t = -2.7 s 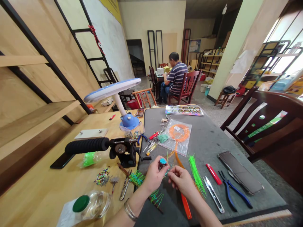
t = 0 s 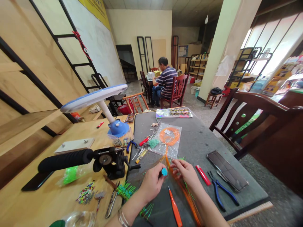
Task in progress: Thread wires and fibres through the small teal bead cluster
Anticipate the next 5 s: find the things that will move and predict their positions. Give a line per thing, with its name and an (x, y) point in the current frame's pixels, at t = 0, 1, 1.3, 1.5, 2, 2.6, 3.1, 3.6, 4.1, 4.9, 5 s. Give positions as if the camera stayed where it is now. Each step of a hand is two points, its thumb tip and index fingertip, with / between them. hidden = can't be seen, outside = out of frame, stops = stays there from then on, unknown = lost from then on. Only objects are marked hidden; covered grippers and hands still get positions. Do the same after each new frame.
small teal bead cluster with wires: (164, 172) (166, 183) (167, 184) (166, 185) (166, 185) (164, 182) (163, 177) (165, 180) (166, 181) (163, 176) (162, 175)
red lighter: (203, 175) (203, 175) (203, 175) (203, 175) (203, 175) (203, 175) (197, 167) (178, 180) (178, 180) (196, 172) (203, 175)
left hand: (164, 175)/(167, 175) (168, 183)/(172, 184) (168, 185)/(170, 187) (168, 186)/(170, 187) (168, 186)/(170, 188) (166, 182)/(168, 185) (165, 178)/(167, 180) (167, 182)/(170, 182) (167, 182)/(170, 184) (169, 179)/(169, 182) (169, 177)/(169, 180)
right hand: (174, 161)/(171, 163) (175, 182)/(175, 171) (178, 189)/(178, 175) (176, 189)/(176, 176) (175, 188)/(173, 177) (185, 178)/(184, 172) (193, 168)/(192, 169) (178, 171)/(177, 188) (178, 172)/(176, 189) (189, 168)/(191, 166) (184, 172)/(182, 172)

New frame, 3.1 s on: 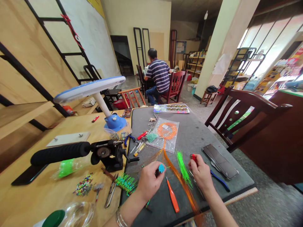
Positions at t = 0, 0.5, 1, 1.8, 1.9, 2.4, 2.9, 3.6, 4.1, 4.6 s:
small teal bead cluster with wires: (161, 168) (164, 171) (164, 171) (161, 168) (160, 166) (160, 167) (156, 165) (159, 164) stops
red lighter: (194, 158) (176, 171) (175, 171) (192, 163) (198, 166) stops
right hand: (190, 159)/(188, 160) (176, 162)/(175, 178) (175, 163)/(174, 178) (186, 160)/(188, 158) (181, 163)/(179, 163) (171, 166)/(169, 166) (166, 167)/(165, 167) (164, 162)/(166, 167) (165, 160)/(166, 165) (163, 162)/(165, 169)

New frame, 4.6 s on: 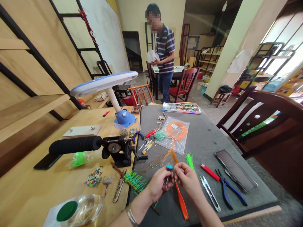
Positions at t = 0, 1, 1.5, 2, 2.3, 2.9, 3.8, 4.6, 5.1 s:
small teal bead cluster with wires: (169, 168) (166, 165) (167, 166) (165, 167) (164, 168) (150, 153) (160, 158) (160, 154) (163, 164)
left hand: (173, 173)/(172, 176) (174, 167)/(171, 170) (174, 168)/(171, 172) (175, 171)/(173, 174) (174, 169)/(173, 172) (158, 152)/(160, 155) (169, 159)/(166, 163) (169, 154)/(166, 158) (171, 166)/(171, 169)
right hand: (174, 165)/(175, 172) (176, 170)/(177, 166) (176, 169)/(177, 165) (175, 170)/(174, 167) (174, 170)/(172, 172) (167, 180)/(169, 190) (169, 168)/(168, 176) (171, 172)/(170, 178) (171, 169)/(172, 174)

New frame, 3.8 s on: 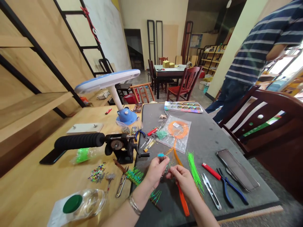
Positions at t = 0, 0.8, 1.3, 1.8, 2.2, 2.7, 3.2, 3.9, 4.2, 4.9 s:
small teal bead cluster with wires: (161, 156) (162, 152) (165, 161) (167, 164) (167, 164) (163, 161) (163, 161) (163, 162) (162, 160) (167, 167)
left hand: (171, 157)/(168, 161) (171, 152)/(168, 156) (173, 163)/(172, 166) (166, 165)/(167, 167) (165, 165)/(166, 166) (172, 163)/(169, 170) (171, 164)/(170, 170) (173, 166)/(171, 168) (171, 164)/(170, 166) (178, 170)/(177, 172)
right hand: (171, 166)/(170, 173) (172, 169)/(172, 175) (173, 167)/(173, 171) (176, 171)/(177, 176) (176, 172)/(177, 177) (172, 172)/(173, 177) (171, 171)/(173, 176) (172, 168)/(172, 173) (175, 167)/(172, 166) (180, 163)/(181, 167)

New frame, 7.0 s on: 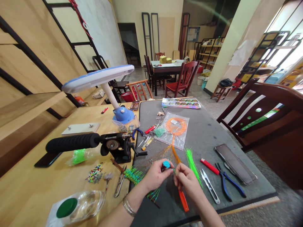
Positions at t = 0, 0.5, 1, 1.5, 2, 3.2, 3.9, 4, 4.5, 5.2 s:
small teal bead cluster with wires: (166, 165) (166, 165) (166, 165) (164, 164) (157, 156) (163, 161) (166, 165) (165, 165) (164, 165) (173, 176)
left hand: (174, 170)/(174, 169) (174, 171)/(174, 169) (174, 171)/(175, 170) (173, 168)/(173, 169) (164, 158)/(164, 159) (172, 166)/(172, 163) (174, 170)/(174, 170) (173, 170)/(173, 171) (172, 168)/(172, 170) (176, 178)/(177, 178)
right hand: (177, 176)/(177, 175) (178, 176)/(178, 175) (175, 174)/(177, 175) (172, 170)/(174, 170) (176, 169)/(179, 174) (174, 168)/(174, 171) (178, 171)/(178, 175) (180, 170)/(179, 174) (179, 169)/(179, 174) (176, 168)/(177, 180)

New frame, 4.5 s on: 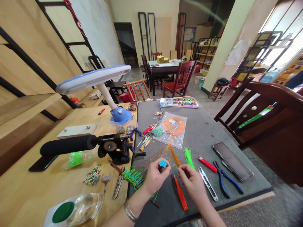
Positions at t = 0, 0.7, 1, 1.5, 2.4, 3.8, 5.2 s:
small teal bead cluster with wires: (163, 165) (172, 176) (164, 164) (165, 165) (168, 169) (162, 164) (163, 166)
orange-handled needle tool: (182, 196) (182, 196) (182, 196) (182, 196) (182, 196) (181, 176) (175, 176)
left hand: (170, 167)/(171, 170) (175, 177)/(176, 178) (172, 166)/(171, 170) (173, 167)/(170, 171) (174, 172)/(174, 176) (169, 166)/(168, 170) (169, 167)/(168, 171)
right hand: (178, 168)/(178, 173) (174, 168)/(176, 179) (176, 168)/(175, 172) (173, 167)/(174, 172) (175, 170)/(178, 174) (181, 177)/(181, 183) (177, 180)/(170, 173)

